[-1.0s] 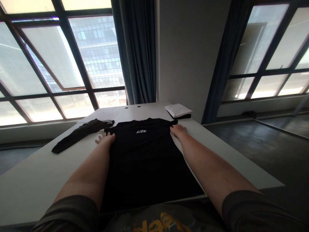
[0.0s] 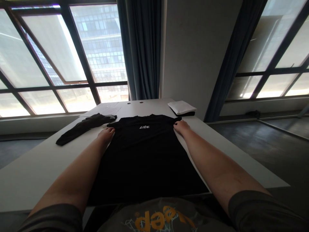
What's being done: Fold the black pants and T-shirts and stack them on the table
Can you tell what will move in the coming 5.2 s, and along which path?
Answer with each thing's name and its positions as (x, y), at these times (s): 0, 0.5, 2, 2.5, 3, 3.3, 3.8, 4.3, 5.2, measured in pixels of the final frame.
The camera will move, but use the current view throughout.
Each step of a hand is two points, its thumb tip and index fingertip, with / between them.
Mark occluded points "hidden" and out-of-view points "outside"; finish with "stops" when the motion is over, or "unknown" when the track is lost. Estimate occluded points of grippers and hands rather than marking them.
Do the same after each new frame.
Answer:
left hand: (114, 130)/(114, 129) (113, 130)/(112, 129) (114, 129)/(113, 127) (113, 127)/(113, 123) (129, 134)/(131, 128) (128, 133)/(127, 128) (128, 133)/(127, 128) (128, 133)/(127, 128) (139, 152)/(143, 142)
right hand: (174, 125)/(175, 124) (177, 122)/(175, 120) (161, 128)/(160, 121) (161, 129)/(161, 125) unknown

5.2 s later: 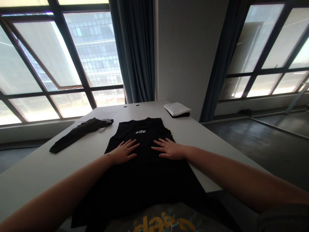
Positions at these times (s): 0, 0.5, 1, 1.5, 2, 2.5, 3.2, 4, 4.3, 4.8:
black printed T-shirt: (143, 157) (143, 160) (142, 163) (142, 165) (143, 164) (143, 161) (143, 162) (142, 161) (143, 160) (142, 152)
left hand: (136, 156)/(140, 144) (135, 178)/(145, 162) (134, 200)/(147, 178) (134, 176)/(143, 166) (139, 135)/(138, 131) (138, 130)/(135, 124) (125, 143)/(123, 137) (114, 141)/(116, 140) (113, 142)/(114, 141) (116, 134)/(116, 133)
right hand: (159, 157)/(152, 148) (162, 166)/(152, 154) (171, 190)/(155, 171) (165, 173)/(153, 161) (143, 131)/(143, 129) (145, 131)/(144, 124) (154, 141)/(152, 135) (167, 135)/(165, 133) (168, 134)/(166, 135) (164, 128)/(163, 128)

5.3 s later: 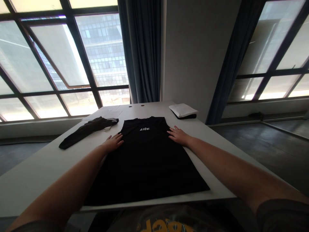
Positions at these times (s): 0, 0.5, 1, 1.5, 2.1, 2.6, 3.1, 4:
left hand: (123, 140)/(124, 136) (130, 162)/(134, 151) (133, 149)/(132, 144) (153, 147)/(154, 140) (139, 172)/(147, 171) (135, 140)/(134, 136) (124, 147)/(124, 141) (117, 138)/(117, 137)
right hand: (169, 137)/(167, 132) (168, 164)/(163, 151) (169, 152)/(168, 147) (159, 142)/(158, 135) (149, 141)/(148, 133) (136, 179)/(129, 162) (151, 160)/(145, 148) (166, 142)/(164, 140)

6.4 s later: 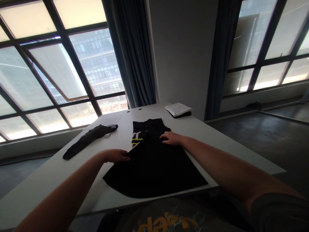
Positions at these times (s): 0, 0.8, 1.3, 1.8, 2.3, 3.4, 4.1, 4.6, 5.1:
black printed T-shirt: (155, 154) (156, 154) (154, 153) (154, 151) (153, 151) (153, 152) (153, 151) (154, 147) (152, 146)
right hand: (163, 142)/(160, 139) (163, 142)/(160, 140) (151, 175)/(146, 174) (147, 184)/(145, 186) (152, 184)/(151, 188) (130, 204)/(116, 187) (136, 165)/(130, 160) (140, 164)/(132, 157) (139, 150)/(136, 149)

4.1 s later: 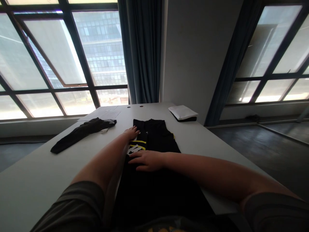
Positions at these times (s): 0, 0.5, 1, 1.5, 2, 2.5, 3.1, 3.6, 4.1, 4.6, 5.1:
black printed T-shirt: (154, 157) (155, 152) (154, 151) (151, 149) (150, 148) (149, 145) (147, 141) (147, 142) (147, 141) (146, 140) (151, 142)
left hand: (140, 132)/(139, 128) (141, 126)/(140, 124) (134, 129)/(134, 126) (135, 131)/(133, 127) (135, 131)/(133, 127) (134, 130)/(133, 126) (136, 157)/(137, 145) (136, 191)/(144, 174) (138, 190)/(144, 168) (135, 185)/(146, 172) (187, 181)/(197, 178)
right hand: (136, 173)/(128, 166) (139, 172)/(130, 162) (139, 155)/(136, 153) (139, 127)/(140, 125) (140, 124)/(139, 123) (135, 124)/(134, 121) (135, 122)/(135, 120) (138, 130)/(137, 127) (137, 124)/(135, 122) (145, 121)/(145, 117) (163, 121)/(161, 121)

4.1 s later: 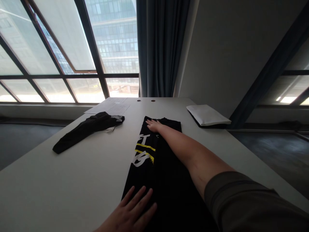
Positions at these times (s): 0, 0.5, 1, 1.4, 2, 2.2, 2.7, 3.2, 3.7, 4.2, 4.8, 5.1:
black printed T-shirt: (161, 158) (161, 158) (166, 161) (167, 162) (157, 161) (156, 161) (156, 156) (157, 146) (157, 148) stops
left hand: outside/(157, 206) outside/(161, 217) outside outside outside outside (166, 198)/(174, 179) (169, 202)/(176, 180) (177, 217)/(183, 194) (129, 189)/(152, 184) (132, 188)/(145, 188) (129, 189)/(144, 191)
right hand: (147, 126)/(145, 122) (158, 123)/(157, 117) (181, 125)/(177, 124) (180, 123)/(175, 124) (158, 120)/(157, 119) (155, 127)/(156, 122) (156, 123)/(156, 119) unknown

